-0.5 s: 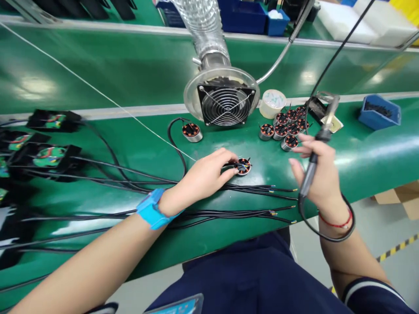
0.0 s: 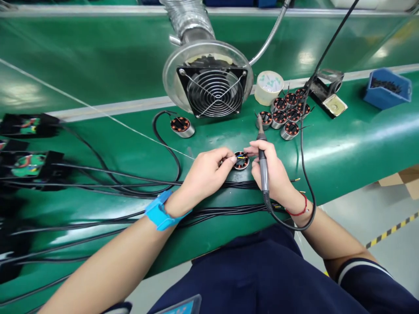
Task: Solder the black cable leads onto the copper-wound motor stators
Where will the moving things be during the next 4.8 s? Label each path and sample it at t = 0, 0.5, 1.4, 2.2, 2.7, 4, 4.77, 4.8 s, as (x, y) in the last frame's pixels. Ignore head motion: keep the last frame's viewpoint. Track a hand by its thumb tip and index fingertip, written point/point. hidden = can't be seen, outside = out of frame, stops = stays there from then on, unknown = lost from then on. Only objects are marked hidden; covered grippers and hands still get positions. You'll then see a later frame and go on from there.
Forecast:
soldering iron: (263, 159) (263, 157) (266, 159) (248, 159) (286, 183) (277, 180) (267, 155) (267, 155)
black cable with colored leads: (141, 178) (144, 175) (145, 176) (151, 175) (150, 175) (159, 177) (153, 176) (153, 176)
right hand: (253, 164)/(248, 143) (245, 158)/(244, 141) (244, 159)/(251, 141) (243, 156)/(230, 145) (269, 177)/(269, 166) (262, 174)/(257, 159) (244, 161)/(243, 141) (243, 161)/(242, 142)

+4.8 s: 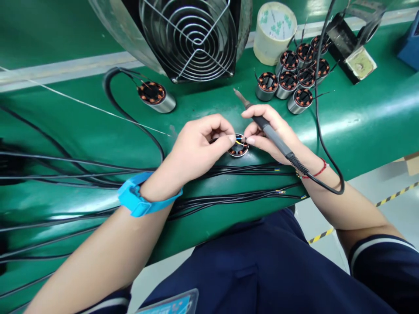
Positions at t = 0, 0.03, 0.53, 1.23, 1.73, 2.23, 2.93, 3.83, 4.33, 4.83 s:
soldering iron: (272, 134) (272, 134) (262, 140) (271, 135) (274, 147) (271, 145) (270, 143) (262, 152) (269, 144) (265, 144)
copper-wound motor stator: (238, 147) (238, 146) (239, 152) (242, 149) (241, 149) (238, 150) (241, 151) (243, 171) (249, 159) (244, 160)
black cable with colored leads: (115, 167) (114, 167) (116, 169) (113, 170) (107, 172) (104, 173) (108, 172) (116, 178) (117, 173) (122, 172)
left hand: (233, 139)/(231, 142) (233, 139)/(231, 142) (236, 146)/(230, 148) (238, 144)/(233, 144) (237, 142)/(234, 145) (238, 144)/(233, 147) (240, 140)/(234, 145) (242, 159)/(241, 165) (235, 150)/(235, 157) (234, 151)/(235, 157)
right hand: (243, 142)/(240, 116) (242, 143)/(240, 117) (242, 149)/(234, 129) (243, 139)/(243, 107) (248, 150)/(250, 123) (242, 148)/(245, 123) (245, 147)/(252, 118) (238, 163)/(232, 139) (243, 148)/(242, 126) (246, 152)/(240, 127)

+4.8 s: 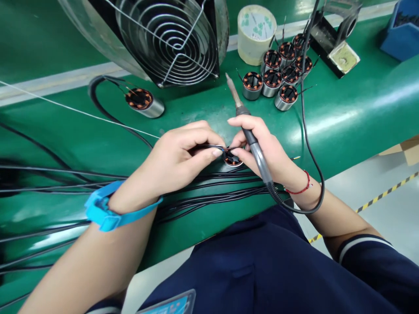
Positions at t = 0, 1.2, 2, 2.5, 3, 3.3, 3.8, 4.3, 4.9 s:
soldering iron: (252, 141) (254, 146) (254, 143) (257, 142) (275, 143) (279, 139) (276, 138) (284, 143) (280, 141)
copper-wound motor stator: (233, 158) (232, 160) (233, 158) (240, 159) (133, 89) (131, 83) (128, 73) (133, 69) (133, 69)
black cable with colored leads: (108, 174) (111, 174) (110, 174) (104, 175) (124, 173) (118, 161) (102, 147) (117, 149) (117, 149)
left hand: (222, 150)/(224, 156) (222, 153)/(225, 158) (219, 148)/(222, 154) (221, 148)/(225, 156) (122, 102)/(116, 80) (110, 84)/(111, 67) (93, 64)/(112, 76) outside (88, 194)/(97, 190)
right hand: (234, 150)/(226, 126) (232, 150)/(226, 131) (233, 151)/(227, 121) (233, 151)/(230, 119) (253, 145)/(249, 122) (257, 145)/(255, 122) (257, 142)/(251, 124) (260, 140)/(258, 119) (257, 142)/(257, 122)

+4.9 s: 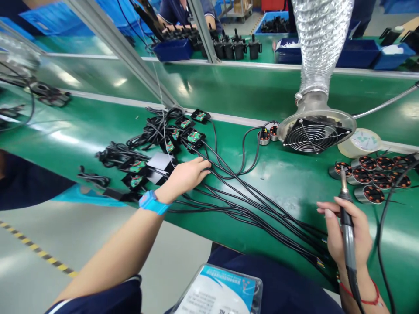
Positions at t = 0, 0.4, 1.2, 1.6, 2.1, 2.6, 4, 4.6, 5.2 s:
soldering iron: (347, 227) (371, 244) (407, 234) (366, 206) (372, 219) (333, 202) (328, 205) (410, 256) (386, 246)
copper-wound motor stator: (370, 194) (370, 194) (370, 194) (355, 195) (309, 196) (308, 195) stops
black cable with colored leads: hidden hidden (264, 192) (256, 190) (243, 182) (243, 182) (243, 182) (252, 193) (262, 193)
left hand: (207, 170)/(208, 170) (239, 187)/(245, 181) (256, 192)/(256, 191) (257, 198)/(256, 193) (301, 187)/(293, 187) (296, 192)/(288, 197) (307, 188)/(298, 193) (296, 210)/(297, 211) (297, 212)/(295, 216)
right hand: (323, 211)/(332, 199) (342, 219)/(354, 204) (381, 220)/(385, 206) (352, 204)/(350, 188) (341, 207)/(353, 194) (314, 197)/(320, 185) (304, 200)/(316, 182) (365, 227)/(391, 213) (341, 222)/(369, 206)

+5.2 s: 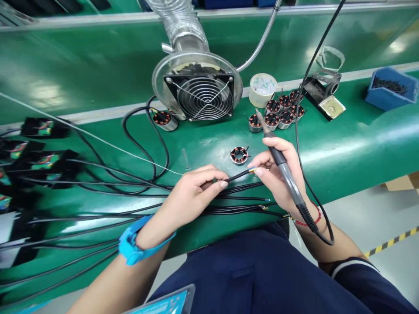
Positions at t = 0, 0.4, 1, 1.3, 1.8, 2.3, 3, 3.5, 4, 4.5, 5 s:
soldering iron: (283, 170) (274, 169) (263, 171) (257, 168) (268, 187) (261, 187) (260, 185) (260, 165) (246, 150) (250, 150) (242, 156)
black cable with colored leads: (160, 187) (155, 190) (145, 190) (143, 186) (142, 180) (145, 179) (147, 180) (145, 182) stops
left hand: (226, 180)/(228, 184) (239, 164)/(232, 164) (238, 179)/(232, 189) (229, 166)/(225, 170) (223, 153)/(223, 156) (222, 152)/(223, 156) (221, 151)/(221, 154) (222, 150)/(222, 154) (221, 150)/(222, 154) (222, 149)/(215, 150) (220, 149)/(215, 152)
right hand: (253, 169)/(265, 143) (243, 172)/(256, 141) (236, 181)/(240, 162) (237, 166)/(244, 144) (251, 179)/(249, 169) (245, 180)/(242, 171) (246, 180)/(243, 167) (245, 158)/(238, 138) (233, 151)/(226, 136) (235, 151)/(230, 131) (228, 157)/(222, 140)

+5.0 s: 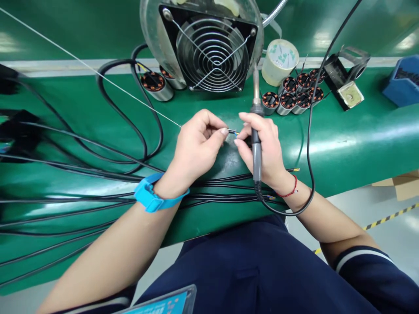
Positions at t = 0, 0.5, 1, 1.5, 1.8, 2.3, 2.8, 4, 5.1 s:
soldering iron: (257, 140) (264, 140) (266, 139) (284, 147) (276, 143) (310, 179) (305, 184) (306, 180) (281, 137)
black cable with colored leads: (134, 160) (138, 159) (137, 161) (153, 159) (159, 161) (160, 161) (163, 160) (160, 162) (151, 160)
left hand: (229, 130)/(223, 132) (238, 131)/(233, 133) (241, 135)/(236, 137) (252, 140)/(248, 142) (252, 139)/(245, 141) (252, 138)/(246, 139) stops
right hand: (239, 139)/(237, 117) (247, 137)/(246, 111) (250, 137)/(251, 109) (267, 147)/(269, 122) (260, 138)/(261, 115) (289, 167)/(288, 156) (281, 175)/(279, 165) (283, 172)/(288, 159) (262, 141)/(264, 117)

